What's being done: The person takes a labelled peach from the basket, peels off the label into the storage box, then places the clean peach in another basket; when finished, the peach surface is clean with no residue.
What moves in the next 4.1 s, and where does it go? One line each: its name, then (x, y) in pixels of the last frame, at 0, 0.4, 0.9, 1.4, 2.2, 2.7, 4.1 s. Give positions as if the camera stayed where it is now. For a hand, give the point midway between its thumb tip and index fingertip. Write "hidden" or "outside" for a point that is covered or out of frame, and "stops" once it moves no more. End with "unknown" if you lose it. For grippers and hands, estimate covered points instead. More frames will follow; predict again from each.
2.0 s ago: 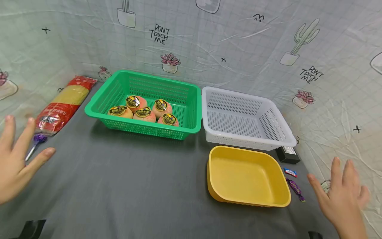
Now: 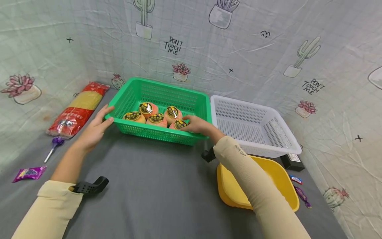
pink peach: (178, 127) (178, 127) (181, 125) (196, 117) (187, 189) stops
black and yellow fruit label: (181, 125) (181, 124) (183, 121) (202, 112) (191, 186) stops
right hand: (178, 124) (178, 125) (179, 122) (195, 116) (185, 188) (183, 190) (197, 194)

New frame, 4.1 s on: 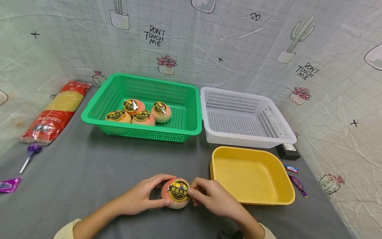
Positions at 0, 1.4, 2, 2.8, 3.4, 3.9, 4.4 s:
pink peach: (175, 194) (177, 193) (177, 193) (177, 193) (176, 194) (176, 194) (186, 187)
black and yellow fruit label: (178, 191) (225, 184) stops
left hand: (172, 191) (171, 190) (172, 190) (172, 190) (160, 137) (159, 132) (159, 132)
right hand: (186, 196) (232, 188) (230, 189) (191, 179) (173, 198) (172, 196) (183, 189)

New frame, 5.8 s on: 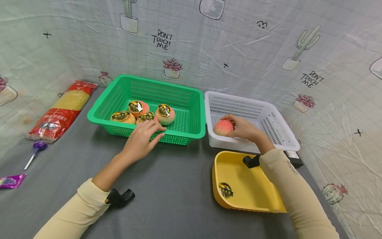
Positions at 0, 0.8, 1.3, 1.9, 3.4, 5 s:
pink peach: (146, 119) (146, 119) (146, 119) (146, 119) (143, 121) (181, 191)
black and yellow fruit label: (146, 117) (146, 117) (146, 117) (146, 117) (143, 119) (185, 185)
left hand: (164, 134) (163, 134) (164, 134) (155, 125) (92, 106) (114, 98)
right hand: (222, 128) (217, 131) (216, 132) (217, 113) (141, 120) (179, 192)

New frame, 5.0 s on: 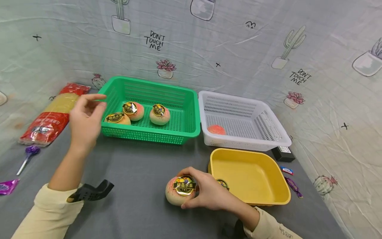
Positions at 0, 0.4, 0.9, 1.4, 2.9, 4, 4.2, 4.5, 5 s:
pink peach: (180, 191) (179, 197) stops
black and yellow fruit label: (184, 185) (183, 191) (179, 193) (179, 192) (223, 170) (221, 172) stops
left hand: (108, 102) (172, 169) (176, 193) (176, 195) (175, 196) (170, 152) (170, 136) (169, 134) (167, 133)
right hand: (178, 192) (177, 198) (179, 200) (186, 193) (230, 174) (198, 171) (183, 183) (173, 194) (172, 200)

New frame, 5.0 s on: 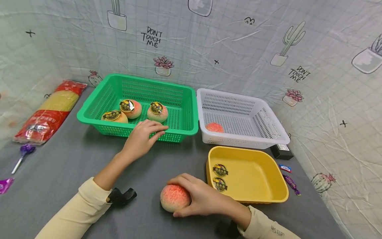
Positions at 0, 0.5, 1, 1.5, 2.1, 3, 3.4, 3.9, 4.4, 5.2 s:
pink peach: (175, 198) (218, 137) (240, 122) (232, 131) stops
right hand: (169, 199) (214, 139) (237, 121) (229, 131) (229, 131) (207, 96) (168, 103) (153, 109) (150, 117) (158, 112)

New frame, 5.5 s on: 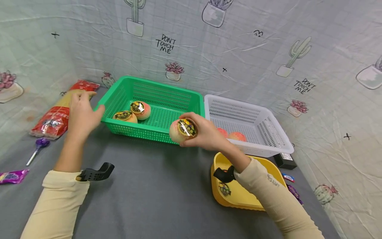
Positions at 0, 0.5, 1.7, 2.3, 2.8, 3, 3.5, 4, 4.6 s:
pink peach: (182, 131) (186, 184) (189, 188) stops
black and yellow fruit label: (187, 128) (191, 181) (191, 187) (192, 187) (212, 174) (234, 173) (242, 185) (242, 185) (250, 183)
left hand: (96, 97) (148, 119) (187, 185) stops
right hand: (178, 132) (182, 186) (198, 192) (199, 193) (222, 181) (242, 180) (247, 189) (247, 185) (205, 175)

